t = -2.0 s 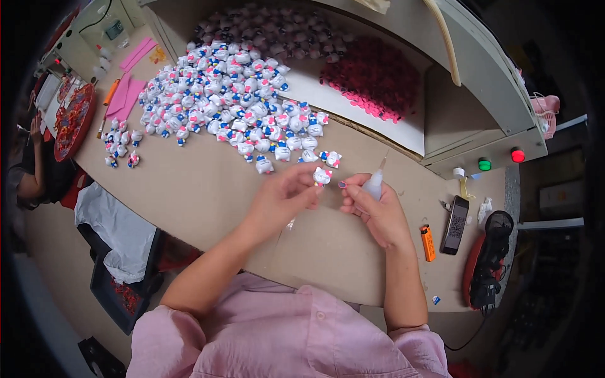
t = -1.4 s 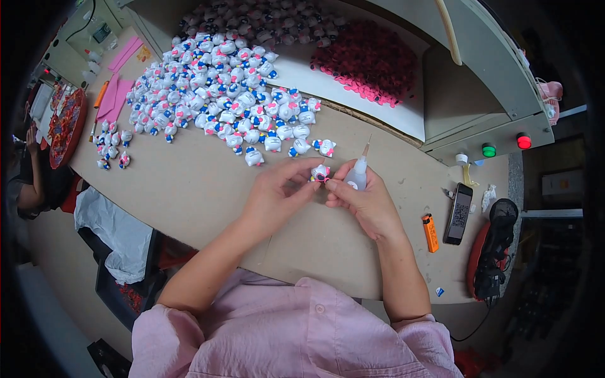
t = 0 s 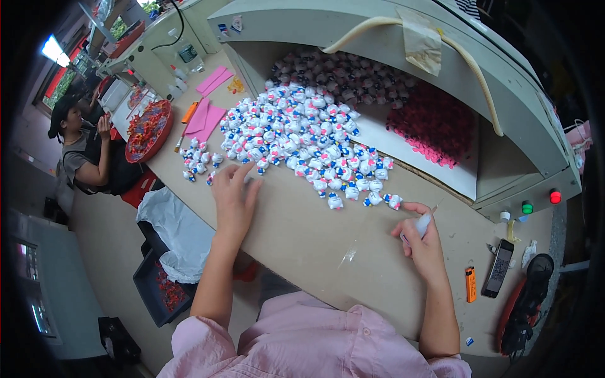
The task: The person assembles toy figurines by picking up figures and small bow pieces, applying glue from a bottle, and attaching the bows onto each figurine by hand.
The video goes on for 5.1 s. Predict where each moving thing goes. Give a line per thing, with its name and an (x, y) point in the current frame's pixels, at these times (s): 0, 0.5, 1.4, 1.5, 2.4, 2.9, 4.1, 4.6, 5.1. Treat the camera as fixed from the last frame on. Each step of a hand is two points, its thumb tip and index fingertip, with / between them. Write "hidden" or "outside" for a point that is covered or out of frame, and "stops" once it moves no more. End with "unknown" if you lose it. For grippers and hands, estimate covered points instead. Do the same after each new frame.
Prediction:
translucent glue bottle: (420, 226) (430, 226) (419, 240) (419, 240) (415, 240) (419, 239) (418, 160) (419, 182) (424, 233)
white cat figurine: (247, 179) (346, 208) (258, 177) stops
small pink and black bow piece: hidden hidden hidden hidden hidden hidden hidden (413, 162) (402, 220)
left hand: (262, 181)/(257, 167) (348, 210)/(351, 198) (384, 231)/(383, 209) (384, 232)/(383, 210) (384, 230)/(385, 209) (382, 227)/(384, 206) (386, 224)/(389, 202) (385, 222)/(389, 199) (387, 227)/(390, 207)
right hand: (405, 223)/(400, 219) (439, 223)/(428, 226) (399, 240)/(420, 228) (399, 240)/(420, 228) (396, 239)/(415, 228) (399, 239)/(419, 227) (413, 163)/(419, 153) (417, 177)/(420, 166) (410, 222)/(407, 219)

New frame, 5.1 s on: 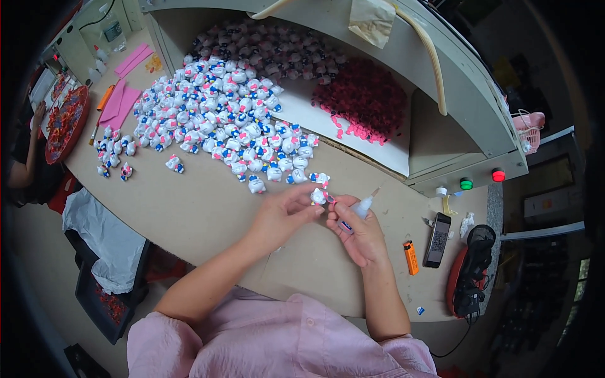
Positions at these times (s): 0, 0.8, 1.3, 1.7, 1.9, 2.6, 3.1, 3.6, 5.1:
translucent glue bottle: (357, 213) (352, 208) (369, 221) (343, 222) (342, 224) (356, 213) (352, 208) (350, 208) (341, 142)
white cat figurine: (319, 197) (319, 207) (296, 180) (296, 177) (298, 182) (310, 187) (319, 190) (304, 192) (312, 198)
small pink and black bow piece: (332, 201) (321, 213) (326, 221) (325, 221) (324, 218) hidden hidden (320, 208) (326, 200)
left hand: (317, 210)/(318, 187) (315, 216)/(319, 193) (297, 196)/(296, 170) (297, 192)/(294, 166) (299, 196)/(297, 172) (304, 197)/(303, 177) (315, 202)/(319, 181) (303, 206)/(302, 182) (311, 210)/(312, 185)
right hand: (341, 203)/(337, 200) (330, 211)/(336, 205) (348, 221)/(353, 217) (330, 225)/(335, 217) (330, 227)/(333, 219) (335, 215)/(334, 207) (332, 210)/(328, 202) (331, 213)/(329, 209) (333, 144)/(342, 134)

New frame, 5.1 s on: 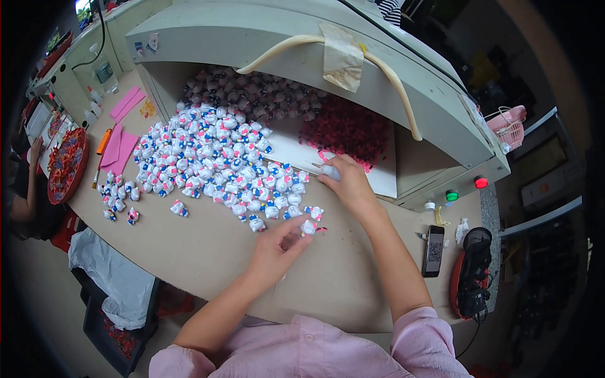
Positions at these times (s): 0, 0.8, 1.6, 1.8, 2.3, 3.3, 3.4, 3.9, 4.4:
translucent glue bottle: (330, 172) (340, 235) (338, 240) (340, 240) (342, 241) (346, 255) (346, 253) (341, 249) (346, 256)
white cat figurine: (308, 228) (308, 230) (312, 236) (313, 238) (317, 239) (224, 243) (177, 237) (129, 223) (141, 224)
white cat figurine: (133, 215) (133, 215) (133, 215) (133, 215) (133, 215) (133, 215) (133, 215) (129, 203) (126, 190)
small pink and black bow piece: hidden (311, 233) (317, 237) (317, 239) (321, 240) hidden hidden hidden hidden
left hand: (308, 239)/(307, 216) (307, 240)/(308, 217) (305, 239)/(313, 227) (305, 240)/(313, 229) (310, 244)/(319, 231) (228, 248)/(227, 235) (186, 242)/(183, 230) (140, 212)/(132, 201) (129, 186)/(126, 175)
right hand: (323, 175)/(330, 164) (319, 237)/(317, 232) (315, 244)/(319, 233) (314, 247)/(320, 234) (320, 245)/(326, 231) (334, 243)/(327, 235) (335, 244)/(328, 236) (326, 242)/(323, 233) (329, 247)/(326, 240)

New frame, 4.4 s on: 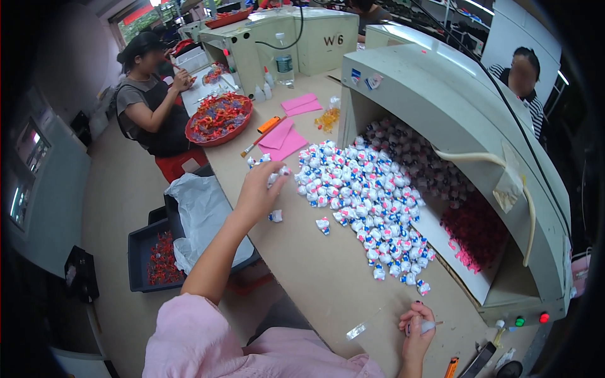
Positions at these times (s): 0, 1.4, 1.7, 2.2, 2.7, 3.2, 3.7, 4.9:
translucent glue bottle: (422, 328) (414, 322) (416, 321) (411, 325) (416, 324) (437, 314) (434, 325) (428, 327)
white cat figurine: (276, 177) (397, 303) (397, 303) (394, 299) (401, 299) (394, 297) stops
left hand: (282, 176)/(284, 165) (392, 309)/(404, 297) (391, 310)/(405, 296) (388, 308)/(397, 293) (389, 307)/(396, 299) (384, 304)/(388, 298) stops
right hand: (415, 315)/(414, 308) (398, 312)/(405, 308) (398, 310)/(406, 308) (396, 312)/(404, 309) (401, 311)/(410, 308) (421, 319)/(428, 310) (412, 324)/(432, 317) (403, 326)/(427, 320)

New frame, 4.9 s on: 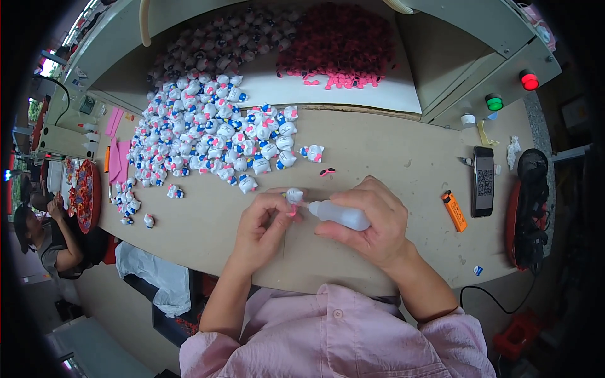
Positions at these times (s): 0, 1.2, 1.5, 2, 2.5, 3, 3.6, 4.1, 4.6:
translucent glue bottle: (341, 215) (402, 178) (406, 182) (406, 182) (406, 182) (406, 182) (403, 180) (377, 300) (364, 186)
orange lighter: (454, 211) (454, 211) (452, 204) (455, 187) (446, 180) stops
left hand: (289, 212)/(289, 208) (282, 210)/(277, 206) (284, 206)/(280, 202) (289, 209)/(286, 205) (289, 209)/(287, 205) (290, 208)/(287, 204) (283, 207)/(279, 201) stops
right hand: (314, 231)/(339, 202) (390, 189)/(400, 171) (435, 203)/(448, 177) (461, 179)/(453, 177) (453, 167)/(462, 158) (452, 166)/(462, 157) (400, 195)/(411, 171) (409, 294)/(356, 272) (364, 187)/(357, 177)

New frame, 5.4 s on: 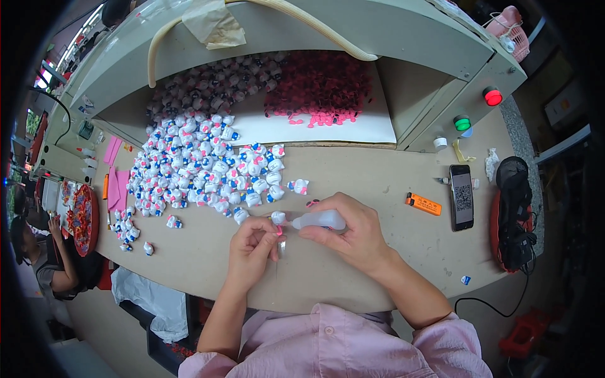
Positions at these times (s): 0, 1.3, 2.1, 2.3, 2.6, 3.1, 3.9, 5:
translucent glue bottle: (321, 221) hidden (331, 220) (320, 223) (318, 222) (318, 225) (505, 180) (305, 218)
white cat figurine: (278, 218) (278, 216) (281, 219) (284, 219) (289, 222) (292, 228) (266, 223) (274, 223)
crumpled white tissue: (493, 164) (493, 164) (493, 164) (493, 164) (493, 164) (493, 164) (494, 163) (269, 210)
left hand: (274, 233)/(272, 230) (274, 228)/(274, 226) (280, 228)/(273, 207) (285, 232)/(280, 210) (288, 235)/(286, 214) (290, 238)/(288, 220) (258, 226)/(261, 210) (273, 224)/(272, 214)

